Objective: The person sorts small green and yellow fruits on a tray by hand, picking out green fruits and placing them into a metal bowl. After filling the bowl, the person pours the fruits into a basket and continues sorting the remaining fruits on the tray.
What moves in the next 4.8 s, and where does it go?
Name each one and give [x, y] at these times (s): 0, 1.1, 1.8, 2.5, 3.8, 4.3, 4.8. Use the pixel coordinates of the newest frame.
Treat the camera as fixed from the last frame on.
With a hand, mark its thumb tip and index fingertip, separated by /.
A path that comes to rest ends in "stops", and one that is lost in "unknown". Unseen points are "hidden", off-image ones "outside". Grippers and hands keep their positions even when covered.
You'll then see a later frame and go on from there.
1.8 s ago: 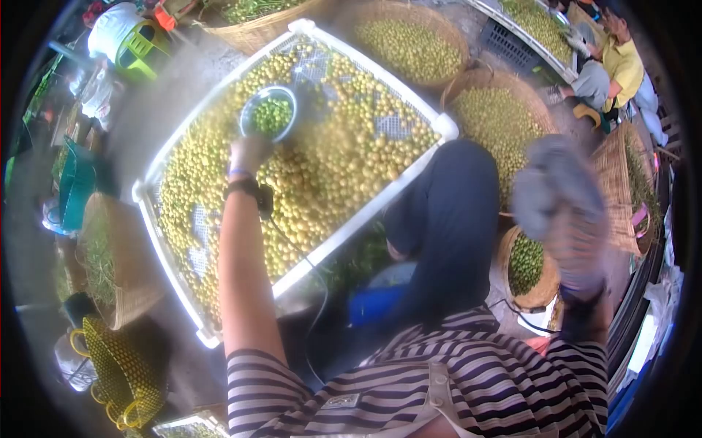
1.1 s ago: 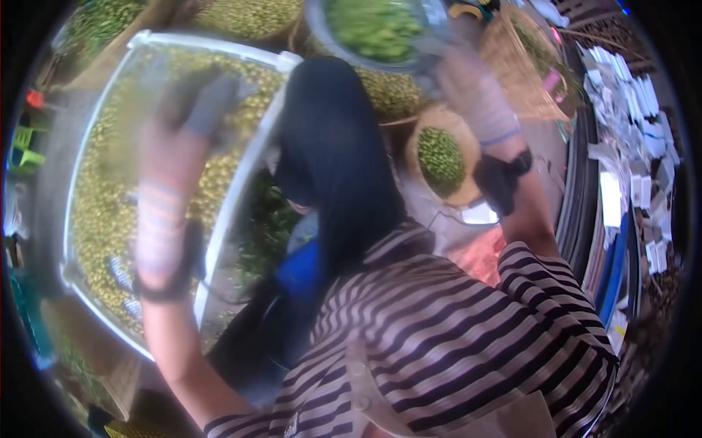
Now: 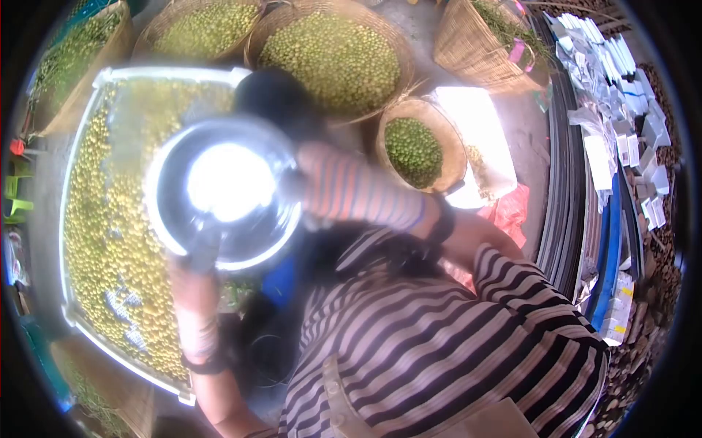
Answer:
small metal bowl: [225, 193] [138, 259] [125, 217] [130, 158] [176, 10] [173, 14] [207, 86]
left hand: [220, 242]/[195, 204] [156, 286]/[147, 273] [133, 259]/[141, 246] [134, 271]/[131, 284] [134, 315]/[129, 311] [169, 304]/[149, 318] [193, 234]/[144, 239]
right hand: [274, 179]/[285, 188] [471, 168]/[478, 170] [133, 187]/[141, 185] [144, 151]/[144, 143] [181, 4]/[184, 7] outside [214, 75]/[197, 64]

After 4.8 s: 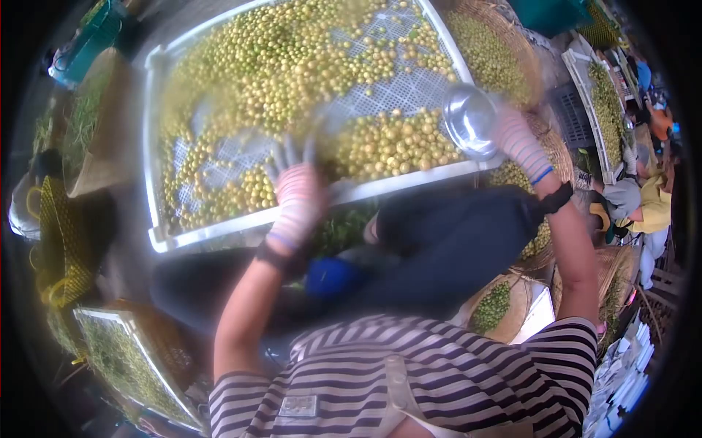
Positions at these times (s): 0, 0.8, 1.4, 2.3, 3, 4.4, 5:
small metal bowl: [474, 120] [416, 133] [327, 132] [527, 48] [539, 70] [385, 58] [490, 9]
left hand: [346, 186]/[309, 133] [367, 155]/[329, 114] [322, 113]/[293, 110] [256, 112]/[250, 104] [254, 149]/[236, 132] [246, 100]/[245, 79] [213, 178]/[208, 168]
right hand: [487, 124]/[488, 98] [456, 133]/[463, 103] [366, 130]/[379, 106] [511, 83]/[514, 81] [540, 79]/[547, 85] [411, 77]/[406, 80] [502, 27]/[504, 31]

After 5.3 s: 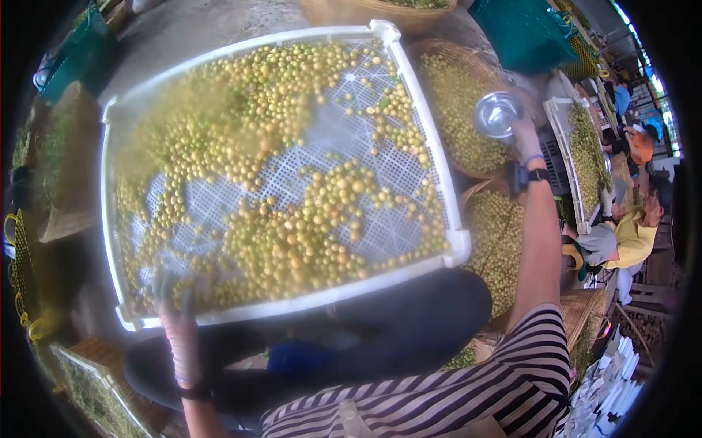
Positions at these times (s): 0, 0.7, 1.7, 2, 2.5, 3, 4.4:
small metal bowl: [498, 115] [384, 146] [267, 84] stops
white plastic sorting tray: [274, 175] [257, 164] [256, 168] [256, 172] [251, 193] [244, 199] [206, 231]
left hand: [187, 292]/[170, 274] [217, 317]/[214, 305] [139, 301]/[136, 293] [162, 320]/[159, 317] [149, 328]/[147, 316] [175, 363]/[172, 349] [152, 301]/[154, 284]
right hand: [512, 125]/[511, 125] [411, 147]/[410, 149] [448, 200]/[453, 189] [456, 152]/[459, 144] [453, 197]/[451, 180] [440, 132]/[440, 124] [491, 104]/[483, 94]

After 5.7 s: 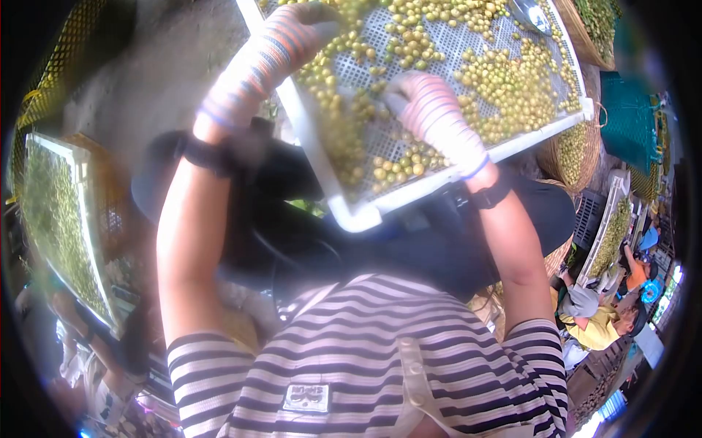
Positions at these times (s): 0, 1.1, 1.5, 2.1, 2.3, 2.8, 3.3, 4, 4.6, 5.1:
left hand: [344, 30]/[341, 21] [285, 54]/[289, 49] [293, 72]/[295, 67] [299, 75]/[299, 68] [304, 67]/[302, 56] [278, 7]/[287, 20] [280, 3]/[294, 16] [323, 17]/[339, 35] [375, 80]/[382, 86] [377, 72]/[385, 88]
right hand: [390, 95]/[392, 93] [352, 61]/[344, 59] [350, 59]/[348, 57] [331, 54]/[332, 53] [330, 53]/[331, 46] [314, 48]/[309, 41] [335, 83]/[340, 86] [383, 82]/[389, 74] [408, 80]/[404, 73] [390, 65]/[383, 58]

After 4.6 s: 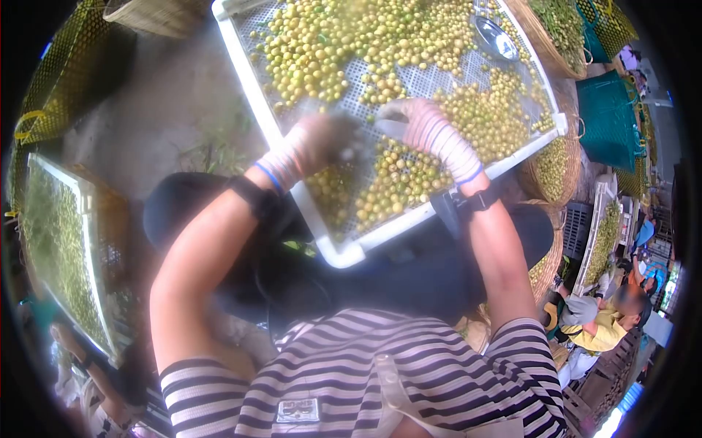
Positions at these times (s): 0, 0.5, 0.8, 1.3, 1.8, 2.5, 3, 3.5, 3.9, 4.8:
left hand: [352, 131]/[359, 135] [354, 122]/[362, 136] [355, 123]/[361, 137] [359, 121]/[369, 136] [349, 109]/[361, 123] [387, 165]/[383, 186] [375, 155]/[376, 175] [338, 123]/[353, 138] [369, 141]/[375, 156] [357, 120]/[368, 134]
right hand: [380, 128]/[378, 121] [365, 116]/[359, 109] [380, 105]/[383, 100] [380, 108]/[368, 100] [393, 77]/[399, 73] [372, 114]/[358, 103] [338, 93]/[341, 85] [348, 117]/[349, 108] [378, 72]/[377, 66] [385, 98]/[386, 97]

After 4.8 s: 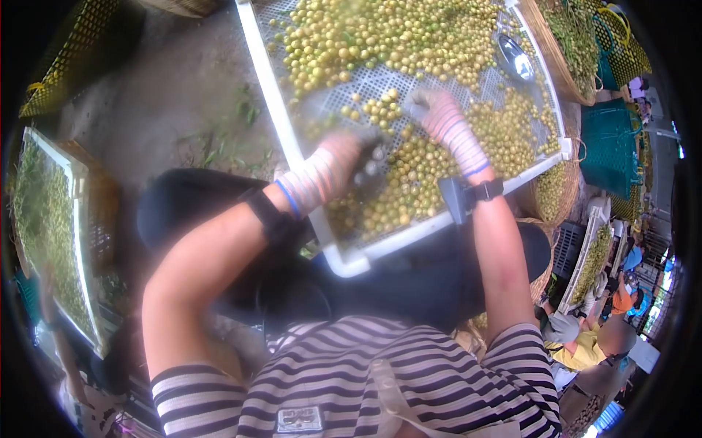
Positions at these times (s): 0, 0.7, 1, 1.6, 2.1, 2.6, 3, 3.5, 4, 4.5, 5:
left hand: [377, 129]/[387, 144] [379, 141]/[380, 132] [393, 163]/[395, 161] [382, 137]/[380, 148] [388, 145]/[387, 158] [387, 163]/[390, 164] [364, 134]/[365, 149] [306, 90]/[330, 100] [341, 105]/[344, 122] [338, 101]/[356, 116] [353, 112]/[366, 127]
right hand: [405, 108]/[407, 107] [368, 66]/[370, 63] [305, 67]/[308, 59] [353, 36]/[357, 35] [367, 59]/[363, 53] [255, 98]/[236, 93] [322, 76]/[327, 68] [319, 89]/[312, 81] [299, 69]/[299, 64] [328, 71]/[334, 61] [442, 18]/[438, 11]

